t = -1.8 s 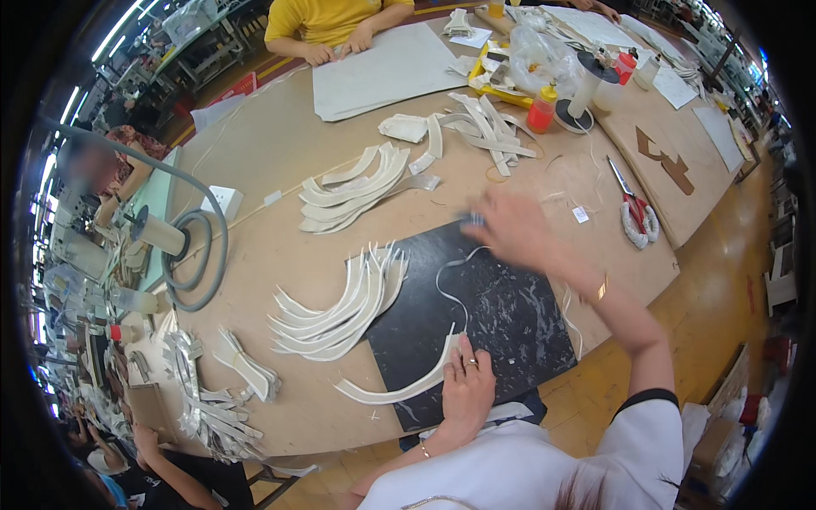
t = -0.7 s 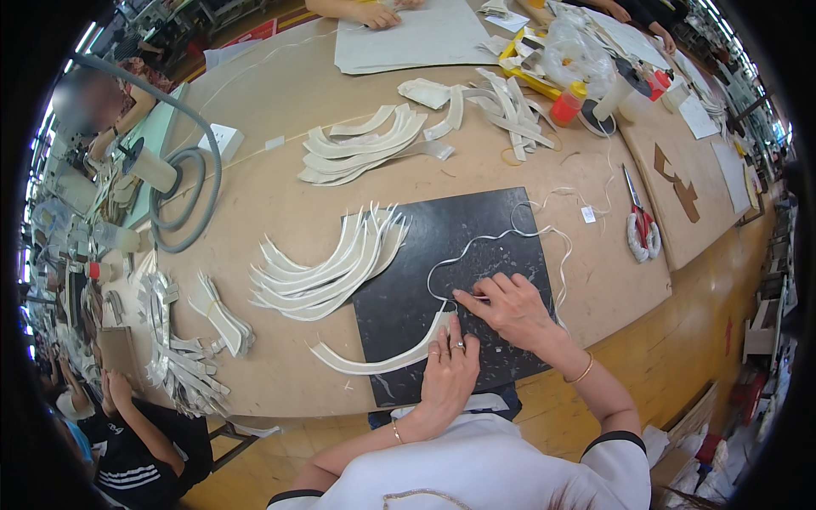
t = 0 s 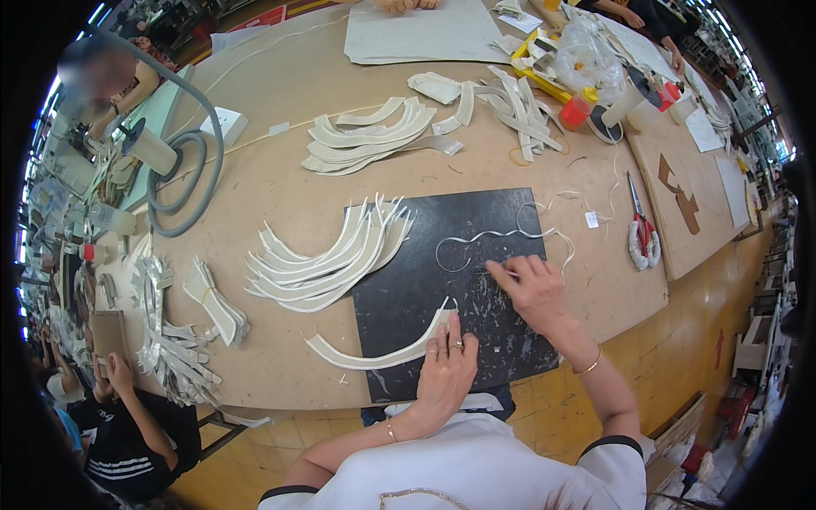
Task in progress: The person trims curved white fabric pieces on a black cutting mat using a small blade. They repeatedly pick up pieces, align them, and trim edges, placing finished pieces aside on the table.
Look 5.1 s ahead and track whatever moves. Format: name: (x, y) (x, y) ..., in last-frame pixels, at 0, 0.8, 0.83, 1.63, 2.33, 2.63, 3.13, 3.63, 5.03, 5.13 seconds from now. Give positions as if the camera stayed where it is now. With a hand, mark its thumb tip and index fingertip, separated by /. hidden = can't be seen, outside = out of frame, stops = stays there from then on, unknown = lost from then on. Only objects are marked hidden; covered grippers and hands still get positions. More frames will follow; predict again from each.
small blue thread snips: (487, 268) (414, 341) (412, 341) (571, 201) (544, 199) (641, 283) (659, 382) (620, 430) (534, 314) (561, 308)
curved cream fabric piece: (385, 360) (332, 363) (329, 362) (296, 264) stops
thin white tape: (464, 240) (464, 240) (464, 240) (489, 234) (490, 259) (472, 285) (490, 340) (413, 353) (490, 307) (521, 297)
left hand: (465, 351)/(461, 338) (405, 358)/(398, 354) (399, 356)/(392, 352) (396, 275)/(390, 252) (434, 276)/(431, 274) (351, 299)/(352, 300) (229, 284)/(231, 285) (355, 332)/(359, 330) (476, 373)/(498, 363) (477, 359)/(499, 350)
right hand: (503, 281)/(495, 262) (413, 354)/(418, 337) (408, 352)/(413, 335) (555, 202)/(560, 220) (530, 202)/(535, 218) (630, 272)/(626, 279) (657, 387)/(662, 390) (609, 422)/(614, 428) (492, 322)/(485, 332) (515, 320)/(509, 329)

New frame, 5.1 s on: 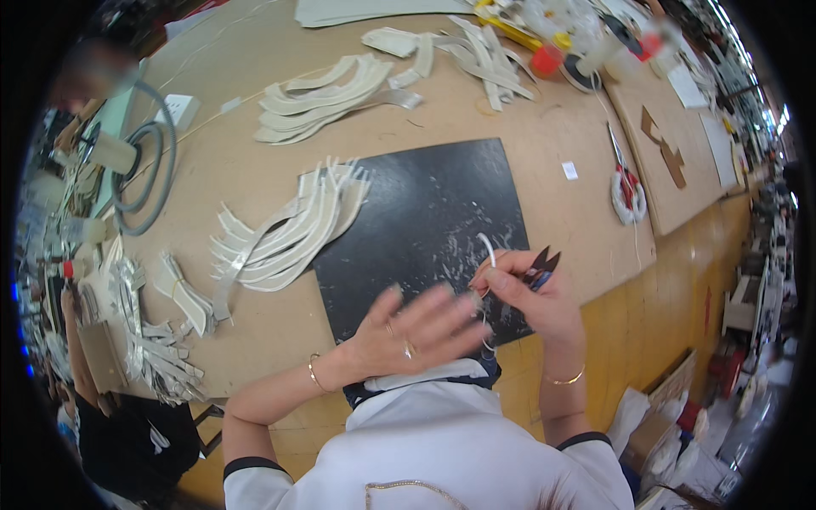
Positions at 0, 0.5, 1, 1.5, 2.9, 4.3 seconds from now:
small blue thread snips: (539, 269) (569, 296) (530, 138) (395, 90) (673, 356) (676, 352)
curved cream fabric piece: hidden (346, 117) (373, 126) (258, 114) (417, 278) (417, 278)
thin white tape: (491, 259) (531, 285) (502, 162) (413, 153) (630, 350) (642, 344)
stack of white-edged curved fabric pieces: (293, 237) (293, 237) (293, 237) (293, 237) (291, 244) (265, 268)
left hand: (451, 328)/(474, 318) (358, 135)/(356, 124) (367, 131)/(364, 122) (240, 118)/(249, 109) (306, 268)/(261, 242) (261, 227)/(251, 221)
right hand: (488, 284)/(483, 295) (539, 297)/(533, 303) (492, 139)/(472, 148) (374, 92)/(362, 111) (648, 354)/(632, 359) (651, 349)/(640, 353)

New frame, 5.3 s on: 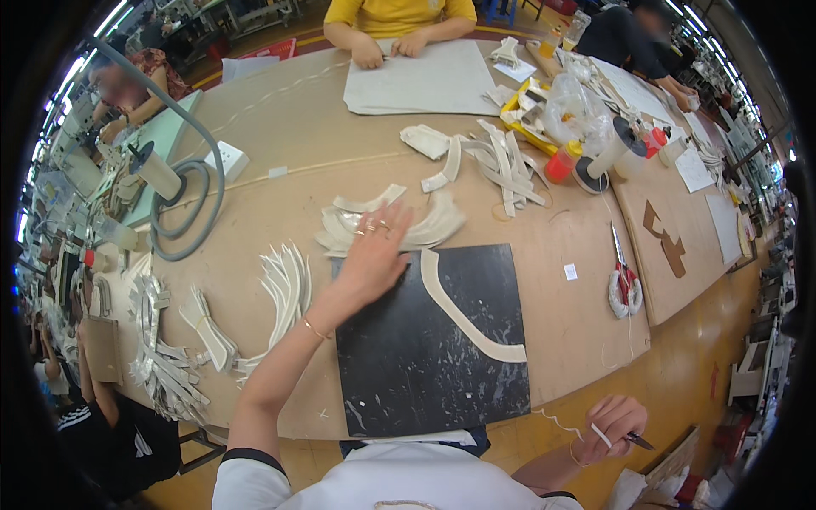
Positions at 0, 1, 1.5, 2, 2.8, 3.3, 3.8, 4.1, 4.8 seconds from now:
small blue thread snips: (636, 440) (451, 415) (404, 367) (405, 370) (405, 375) (411, 378) (456, 396) (462, 394) (434, 384)
curved cream fabric piece: (458, 317) (458, 317) (458, 317) (458, 317) (458, 317) (458, 317) (458, 317) (458, 317) (425, 367)
thin white tape: (599, 436) (411, 408) (386, 347) (388, 350) (389, 352) (394, 359) (410, 370) stops
left hand: (409, 258)/(408, 219) (399, 401)/(404, 392) (372, 338)/(368, 331) (375, 342)/(371, 337) (360, 369)/(375, 346) (362, 381)/(384, 350) (359, 386)/(387, 356) (358, 385)/(397, 364) (376, 401)/(398, 362)
right hand: (610, 451)/(597, 455) (423, 422)/(416, 422) (397, 369)/(402, 369) (397, 370)/(404, 372) (398, 374)/(403, 373) (403, 376)/(406, 374) (445, 396)/(443, 393) (451, 390)/(449, 392) (421, 385)/(432, 381)

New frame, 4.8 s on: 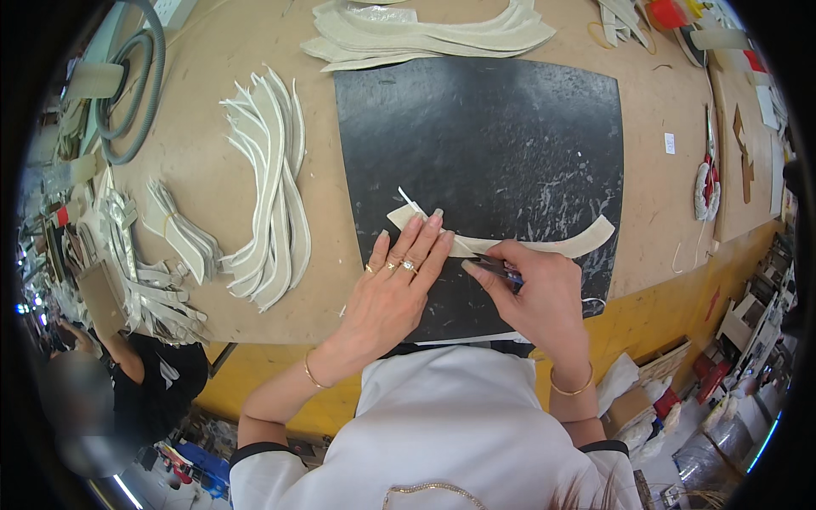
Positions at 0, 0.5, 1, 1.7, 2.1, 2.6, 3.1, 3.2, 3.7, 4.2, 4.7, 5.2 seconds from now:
small blue thread snips: (497, 268) (530, 258) (510, 280) (549, 251) (544, 261) (550, 282) (551, 256) (550, 256) (546, 255) (492, 264) (505, 262) (553, 253)
curved cream fabric piece: (491, 247) (496, 248) (505, 247) (496, 249) (491, 251) (491, 251) (491, 251) (491, 251) (491, 251) (443, 241) (439, 242) (432, 241)
thin white tape: (459, 244) (477, 241) (472, 250) (490, 241) (488, 244) (481, 255) (487, 244) (488, 245) (480, 244) (445, 237) (447, 240) (460, 240)
left hand: (413, 285)/(445, 232) (421, 294)/(457, 242) (438, 298)/(459, 240) (427, 290)/(461, 245) (429, 294)/(452, 241) (449, 297)/(453, 251) (457, 295)/(453, 244) (458, 293)/(453, 242) (466, 295)/(482, 248) (412, 280)/(432, 233) (457, 296)/(428, 232) (471, 304)/(445, 238)
right hand: (480, 270)/(493, 262) (509, 255)/(520, 259) (497, 274)/(508, 270) (537, 247)/(547, 249) (530, 255)/(539, 254) (526, 274)/(534, 268) (538, 249)/(547, 251) (538, 251)/(546, 253) (535, 258)/(545, 253) (494, 272)/(501, 259) (494, 263)/(502, 251) (538, 254)/(543, 250)

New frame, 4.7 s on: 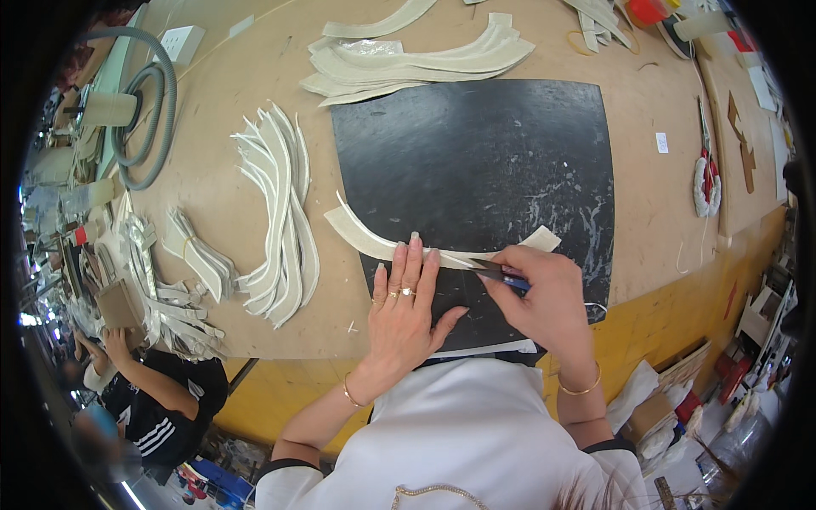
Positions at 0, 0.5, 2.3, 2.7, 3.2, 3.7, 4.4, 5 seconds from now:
small blue thread snips: (501, 274) (549, 263) (549, 265) (535, 286) (531, 302) (527, 290) (535, 285) (547, 287)
curved cream fabric piece: (439, 259) (433, 258) (433, 258) (425, 244) (420, 237) stops
left hand: (460, 309)/(428, 250) (473, 316)/(445, 254) (505, 317)/(481, 259) (466, 324)/(465, 264) (473, 326)/(458, 259) (478, 331)/(474, 269) (487, 338)/(484, 272) (495, 331)/(485, 271)
right hand: (491, 276)/(498, 264) (535, 265)/(540, 261) (538, 272)/(544, 263) (522, 287)/(528, 278) (519, 305)/(524, 293) (521, 294)/(525, 283) (528, 290)/(533, 281) (534, 289)/(541, 279)

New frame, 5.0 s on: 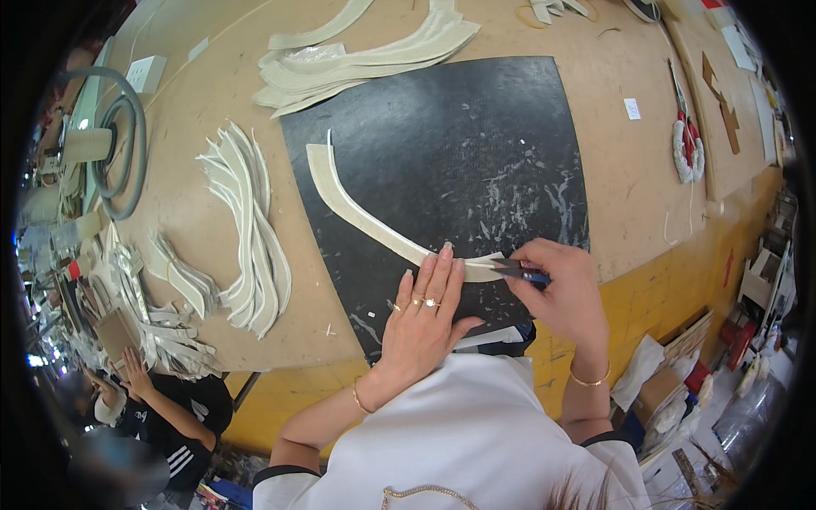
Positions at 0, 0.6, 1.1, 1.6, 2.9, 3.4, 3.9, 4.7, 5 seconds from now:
small blue thread snips: (522, 272) (517, 261) (511, 258) (535, 250) (612, 94) (544, 193) (566, 192) (544, 219) (497, 228)
thin white tape: (405, 241) (406, 241) (406, 239) (413, 244) (555, 162) (569, 156) (579, 151) stops
left hand: (476, 322)/(457, 262) (490, 319)/(471, 263) (485, 314)/(471, 260) (492, 311)/(475, 259) (514, 253)/(505, 195) (507, 258)/(505, 204) (491, 267)/(481, 209) (487, 272)/(477, 215) (481, 276)/(473, 219)
right hand: (509, 275)/(515, 264) (509, 263)/(519, 258) (506, 264)/(513, 256) (525, 255)/(534, 244) (595, 99)/(610, 90) (533, 209)/(546, 185) (553, 210)/(562, 189) (537, 213)/(544, 205) (492, 225)/(499, 217)

